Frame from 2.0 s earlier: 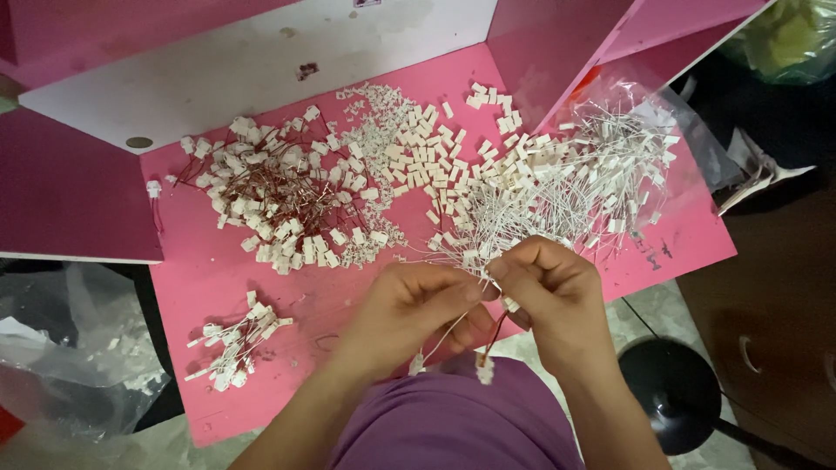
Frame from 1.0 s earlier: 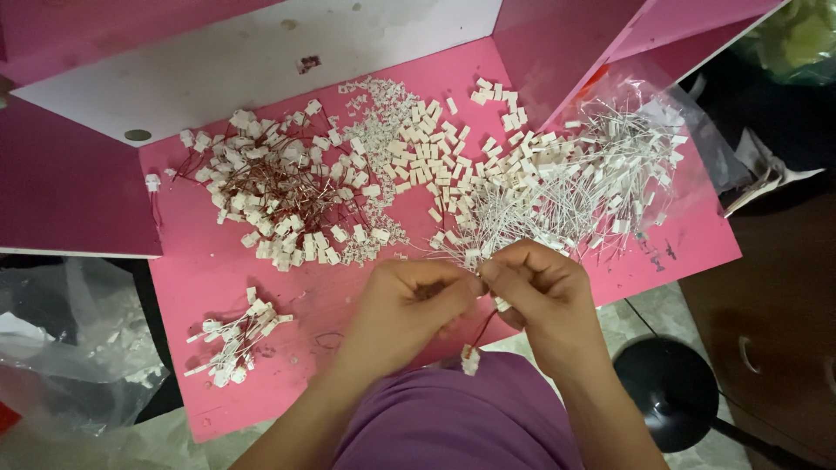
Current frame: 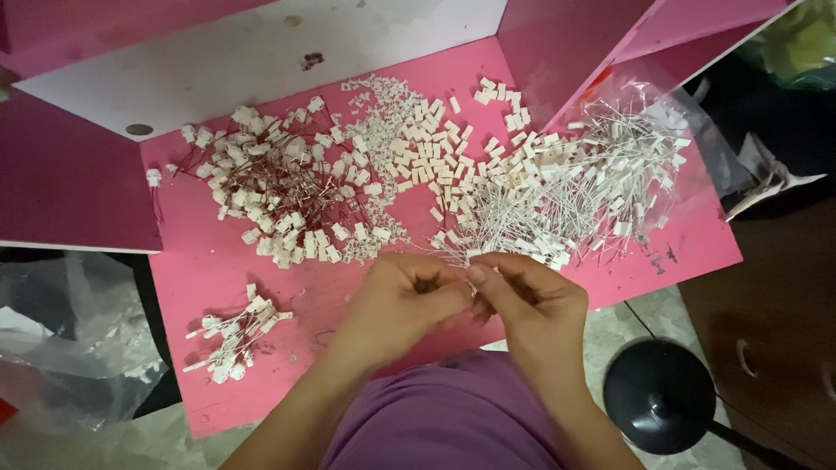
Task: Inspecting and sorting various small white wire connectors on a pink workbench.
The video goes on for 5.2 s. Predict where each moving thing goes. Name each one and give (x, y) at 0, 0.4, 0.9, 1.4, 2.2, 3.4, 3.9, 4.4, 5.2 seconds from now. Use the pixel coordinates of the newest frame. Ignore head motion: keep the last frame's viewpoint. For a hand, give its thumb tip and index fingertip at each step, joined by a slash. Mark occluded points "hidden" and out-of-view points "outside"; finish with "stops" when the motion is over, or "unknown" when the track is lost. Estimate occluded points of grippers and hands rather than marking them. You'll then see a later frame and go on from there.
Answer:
red-wired white connector: (474, 290) (470, 286) (466, 282) (464, 280) (464, 278) (442, 291) (440, 296) (433, 299) (410, 276)
white-wired connector: hidden hidden hidden hidden hidden (419, 303) (423, 313) (419, 318) (401, 301)
left hand: (466, 293)/(467, 306) (459, 291)/(462, 299) (451, 292)/(454, 299) (452, 283)/(450, 284) (457, 278)/(448, 282) (401, 267)/(404, 266) (402, 244)/(396, 229) (397, 234)/(395, 226) (402, 228)/(398, 198)
right hand: (480, 273)/(476, 263) (480, 268)/(474, 257) (475, 264)/(468, 259) (475, 262)/(469, 256) (475, 261)/(465, 258) (461, 272)/(456, 283) (460, 270)/(454, 282) (450, 273)/(446, 281) (428, 244)/(418, 249)

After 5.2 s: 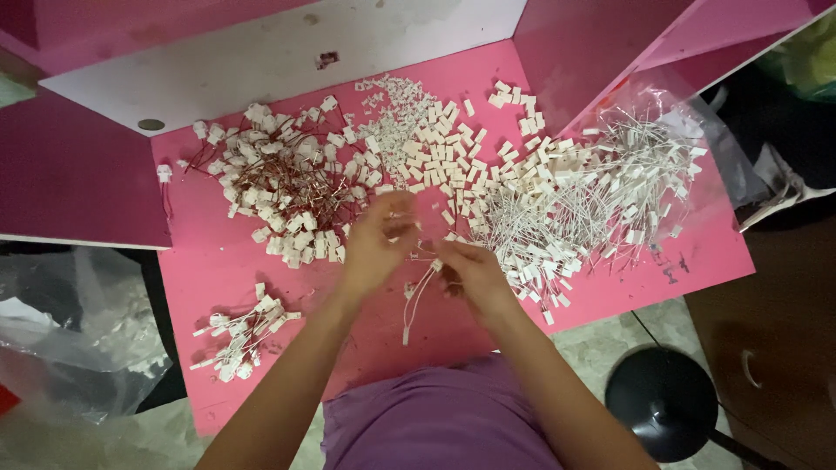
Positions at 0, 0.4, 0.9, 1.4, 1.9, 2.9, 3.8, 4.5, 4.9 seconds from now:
red-wired white connector: (422, 279) (429, 274) (440, 281) (429, 273) (422, 277) (213, 346) stops
white-wired connector: (413, 304) (421, 296) (412, 308) (424, 273) (419, 277) hidden hidden hidden hidden
red-wired white connector: hidden hidden hidden hidden hidden hidden (320, 271) (406, 283) (401, 325)
left hand: (416, 231)/(413, 200) (431, 251)/(436, 228) (436, 267)/(436, 257) (440, 281)/(440, 254) (436, 278)/(439, 257) (310, 258)/(298, 245) (341, 251)/(341, 259) (399, 268)/(408, 265) (418, 275)/(419, 276)
right hand: (442, 248)/(430, 253) (449, 244)/(438, 252) (450, 257)/(443, 254) (463, 250)/(458, 249) (465, 257)/(465, 258) (438, 276)/(430, 279) (433, 218)/(440, 208) (412, 301)/(404, 295) (438, 313)/(422, 301)

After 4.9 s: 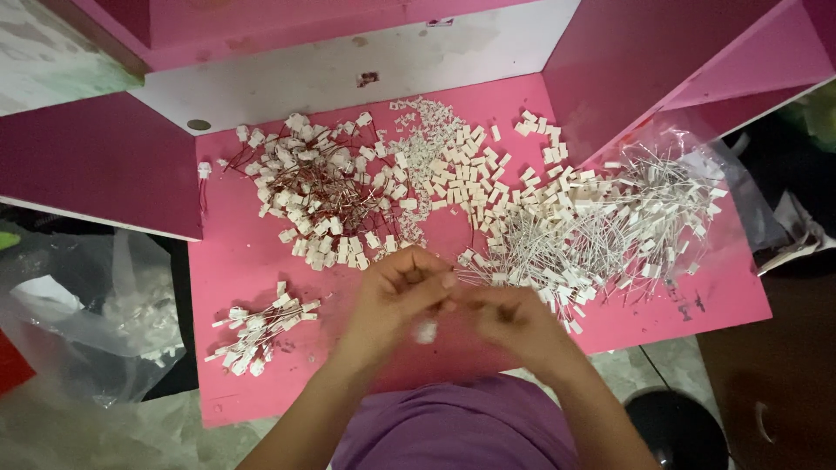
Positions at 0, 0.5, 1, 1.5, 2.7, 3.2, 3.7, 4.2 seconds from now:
red-wired white connector: (427, 324) (451, 273) (438, 315) (433, 335) (450, 295) (470, 306) (465, 302) (465, 300)
white plastic connector housing: hidden hidden hidden hidden (480, 276) (487, 298) (477, 294) (482, 290)
left hand: (448, 277)/(449, 278) (461, 286)/(450, 283) (456, 282)/(456, 282) (459, 285)/(461, 291) (437, 303)/(435, 306) (458, 313)/(452, 316) (457, 309)/(449, 312) (451, 310)/(446, 312)
right hand: (463, 316)/(447, 304) (495, 263)/(476, 262) (489, 269)/(473, 273) (484, 269)/(474, 270) (491, 283)/(472, 257) (498, 274)/(486, 288) (487, 280)/(470, 269) (495, 270)/(472, 269)

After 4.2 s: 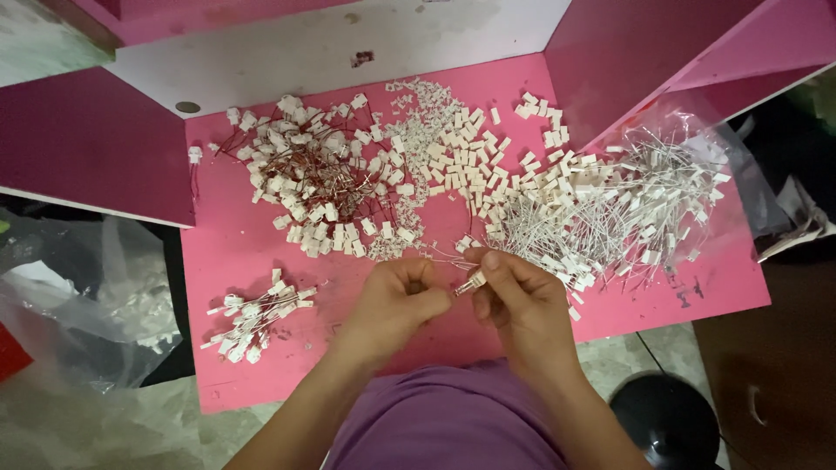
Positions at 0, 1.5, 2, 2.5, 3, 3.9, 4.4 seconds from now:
left hand: (446, 299)/(440, 302) (447, 292)/(438, 299) (444, 284)/(451, 285) (455, 283)/(450, 289) (459, 279)/(455, 276) (427, 238)/(420, 244) (461, 260)/(461, 254)
right hand: (491, 259)/(467, 257) (481, 267)/(462, 270) (479, 265)/(461, 270) (473, 268)/(458, 270) (485, 261)/(466, 268) (489, 275)/(488, 292) (476, 262)/(467, 272)

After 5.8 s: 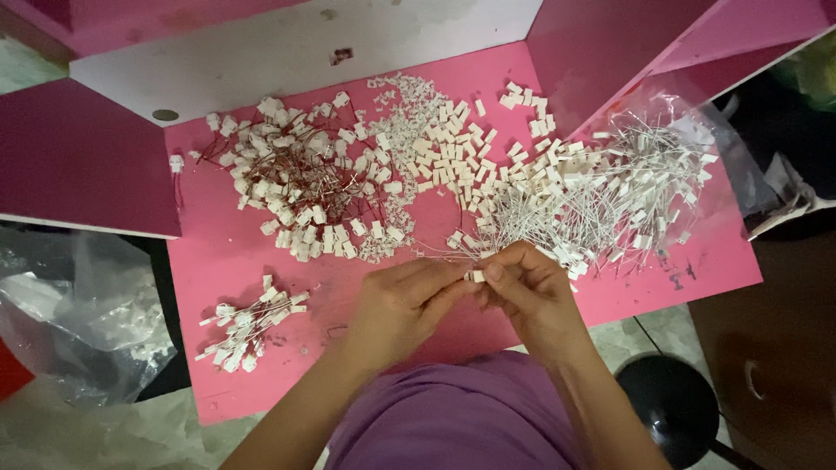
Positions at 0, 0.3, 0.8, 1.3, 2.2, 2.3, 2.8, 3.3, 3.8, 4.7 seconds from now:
red-wired white connector: (464, 278) (467, 278) (463, 280) (465, 289) (484, 351) (484, 345) (488, 341) (479, 304) (464, 353) (498, 304)
white plastic connector housing: (477, 275) (480, 277) (481, 277) (477, 286) (492, 328) (495, 320) (513, 318) (496, 285) (480, 321) (525, 283)
white-wired connector: hidden hidden hidden hidden (482, 294) (479, 288) (479, 297) (429, 305) (450, 261) (437, 316)
left hand: (464, 290)/(464, 268) (467, 290)/(470, 266) (465, 290)/(467, 266) (466, 297)/(472, 278) (480, 302)/(472, 307) (467, 290)/(464, 295) (487, 296)/(488, 293) (440, 303)/(442, 302) (449, 278)/(450, 285) (470, 273)/(479, 281)
right hand: (495, 269)/(489, 270) (500, 270)/(494, 275) (501, 272)/(497, 274) (493, 276)/(489, 280) (482, 303)/(477, 317) (486, 299)/(479, 309) (504, 297)/(496, 299) (492, 266)/(485, 258) (458, 298)/(444, 295) (514, 245)/(504, 240)

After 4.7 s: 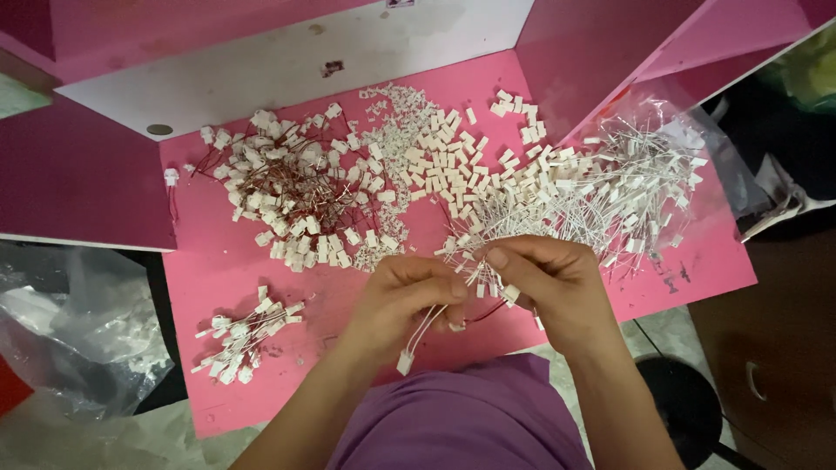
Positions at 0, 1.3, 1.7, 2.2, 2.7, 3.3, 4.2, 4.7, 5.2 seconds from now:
red-wired white connector: (483, 316) (478, 298) (479, 294) (477, 294) (467, 304) (456, 314) (453, 299) (455, 294) (438, 291)
white plastic connector housing: (509, 294) (498, 286) (499, 284) (485, 289) (480, 289) (471, 305) (471, 292) (467, 291) (469, 283)
white-wired connector: (422, 330) (473, 295) (474, 297) (405, 368) (402, 374) (403, 350) (420, 292) (428, 294) (438, 296)
left hand: (454, 286)/(463, 294) (457, 306)/(455, 314) (461, 313)/(455, 319) (466, 303)/(464, 315) (469, 294)/(467, 307) (456, 314)/(458, 318) (427, 250)/(422, 252) (448, 284)/(456, 265) (454, 296)/(466, 271)
right hand: (498, 256)/(488, 251) (507, 254)/(494, 270) (507, 253)/(493, 270) (491, 266)/(481, 269) (483, 269)/(476, 271) (473, 283)/(469, 298) (468, 272)/(462, 285) (466, 271)/(458, 279) (485, 262)/(477, 271)

